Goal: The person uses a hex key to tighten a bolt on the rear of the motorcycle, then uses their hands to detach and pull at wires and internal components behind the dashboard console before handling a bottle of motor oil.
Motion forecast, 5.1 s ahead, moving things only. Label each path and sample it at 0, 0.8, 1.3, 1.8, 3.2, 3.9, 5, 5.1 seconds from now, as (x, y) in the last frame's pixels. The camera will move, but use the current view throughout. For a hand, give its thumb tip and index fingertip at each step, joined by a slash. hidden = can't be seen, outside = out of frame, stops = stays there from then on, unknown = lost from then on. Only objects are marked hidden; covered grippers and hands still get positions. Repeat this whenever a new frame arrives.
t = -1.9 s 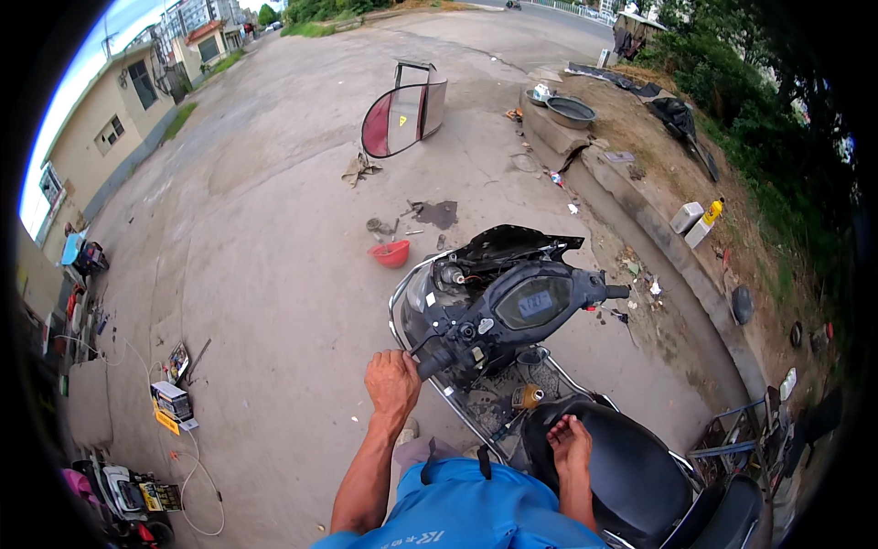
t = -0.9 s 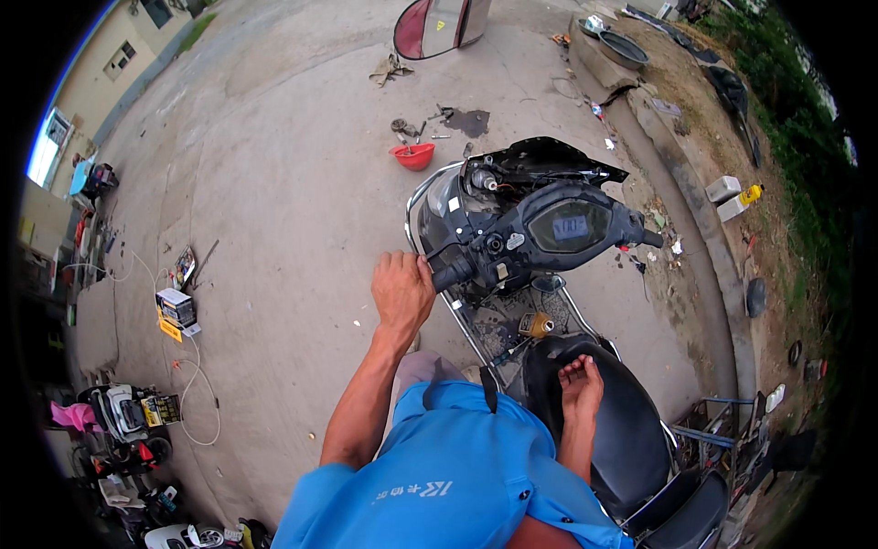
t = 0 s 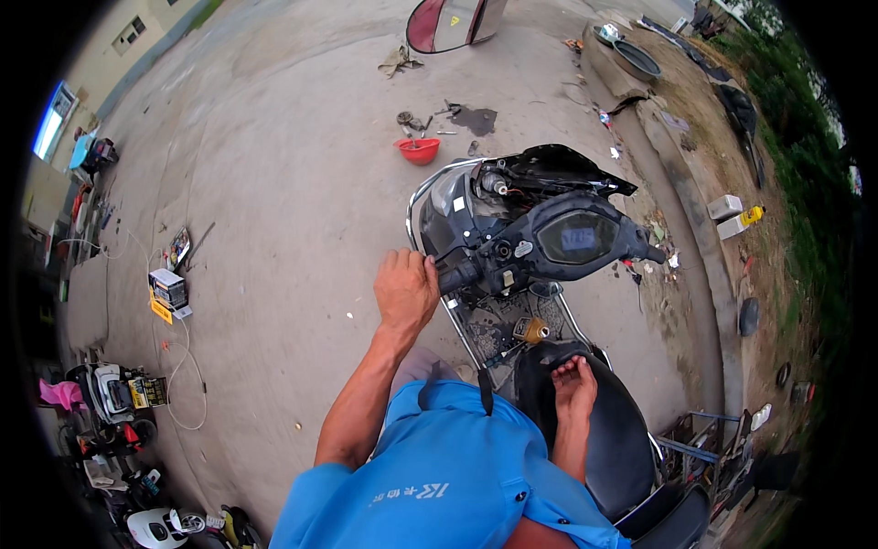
black scooter handlebar with dashboard: (564, 242) (563, 241) (567, 232) (551, 194) (545, 169) stops
black brake lever: (442, 255) (432, 243) (439, 232) hidden hidden hidden hidden hidden
left hand: (437, 266)/(420, 257) (433, 260)/(412, 240) (433, 250)/(412, 225) (432, 215)/(403, 195) (413, 202)/(399, 193) (424, 206)/(400, 180) (418, 202)/(397, 182) (420, 205)/(402, 189)
right hand: (583, 358)/(575, 360) (580, 361)/(573, 362) (559, 430)/(552, 430) (431, 526)/(427, 523) outside outside outside outside

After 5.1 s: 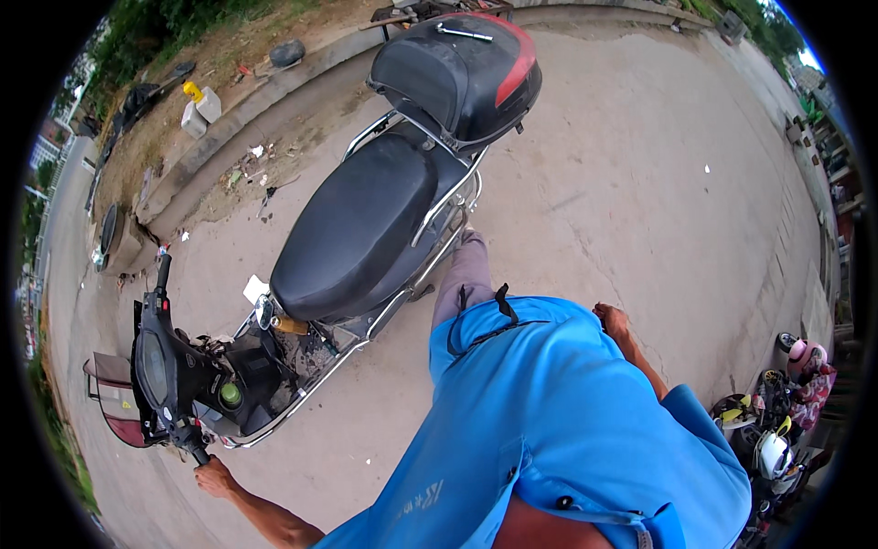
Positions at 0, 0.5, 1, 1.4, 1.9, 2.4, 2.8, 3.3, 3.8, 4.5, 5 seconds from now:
black scooter handlebar with dashboard: (156, 373) (158, 371) (157, 370) (158, 373) (162, 358) (171, 367) (175, 370) (169, 366) (164, 379) (168, 372) (168, 367)
left hand: (208, 458)/(205, 470) (209, 455)/(204, 471) (210, 456)/(209, 466) (210, 453)/(200, 468) (210, 451)/(209, 462) (220, 451)/(208, 462) (229, 449)/(212, 464) (224, 439)/(212, 456) (223, 447)/(200, 460) (208, 475)/(191, 471) (196, 458)/(179, 449)
right hand: (597, 306)/(595, 312) (606, 321)/(606, 326) (602, 322)/(602, 329) (589, 312)/(587, 318) (592, 331)/(591, 340) (577, 307)/(578, 313) (535, 278)/(536, 282) (303, 365)/(309, 366) (227, 433)/(236, 438) (216, 443)/(218, 452) (215, 440)/(222, 450)

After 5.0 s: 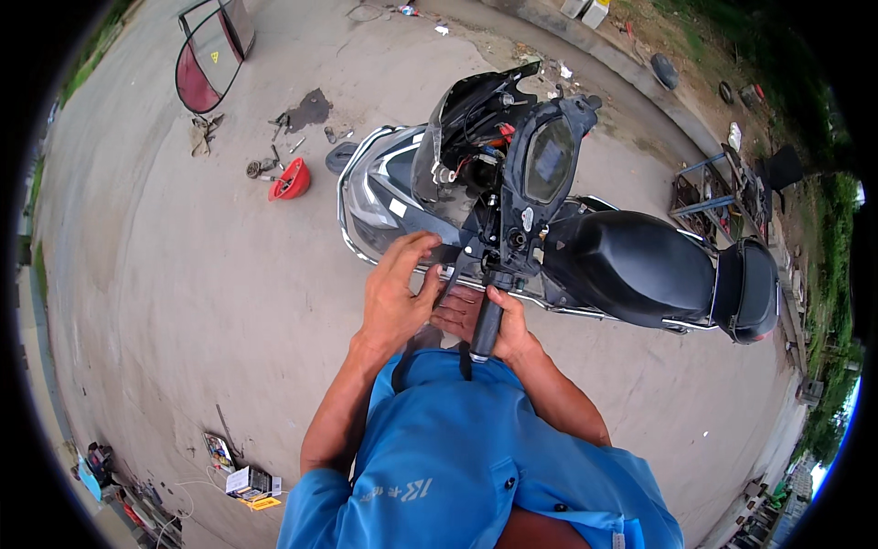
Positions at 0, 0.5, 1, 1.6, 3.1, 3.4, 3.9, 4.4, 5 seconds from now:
black brake lever: (449, 283) (452, 286) (467, 298) hidden (436, 307) (436, 307) (436, 307) (436, 307) (452, 291)
small black brake reservoir cover: hidden (489, 224) (489, 224) (489, 224) (494, 222) (494, 222) (491, 222) (464, 236) (445, 250)
left hand: (433, 268)/(435, 237) (451, 265)/(455, 231) (443, 271)/(446, 239) (481, 245)/(482, 190) (485, 244)/(494, 180) (482, 243)/(496, 184) (484, 240)/(493, 197) (457, 259)/(465, 211) (440, 279)/(443, 230)

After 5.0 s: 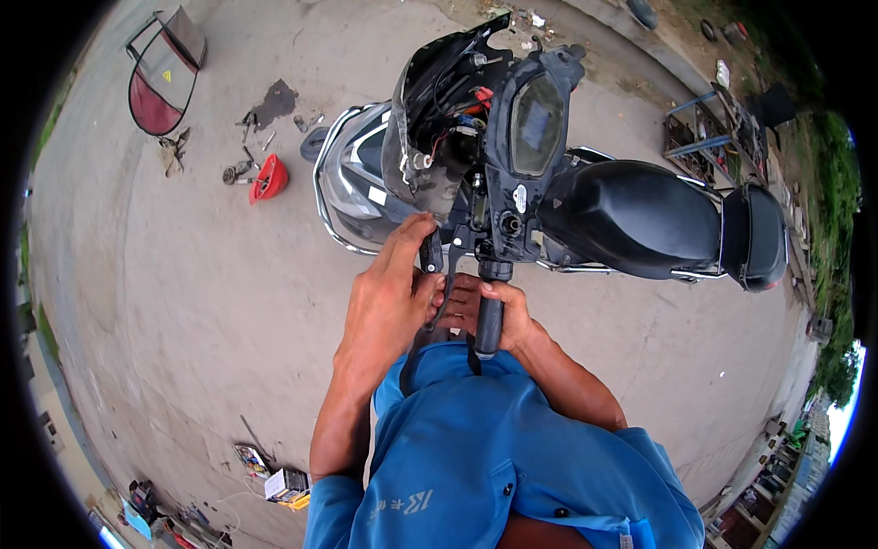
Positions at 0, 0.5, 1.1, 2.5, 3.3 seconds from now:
black brake lever: (446, 292) (463, 289) (468, 288) (441, 287) (443, 288)
right hand: (485, 285)/(439, 285) (484, 290)/(459, 297) (475, 294)/(467, 305) (497, 291)/(425, 290) (484, 302)/(430, 293)

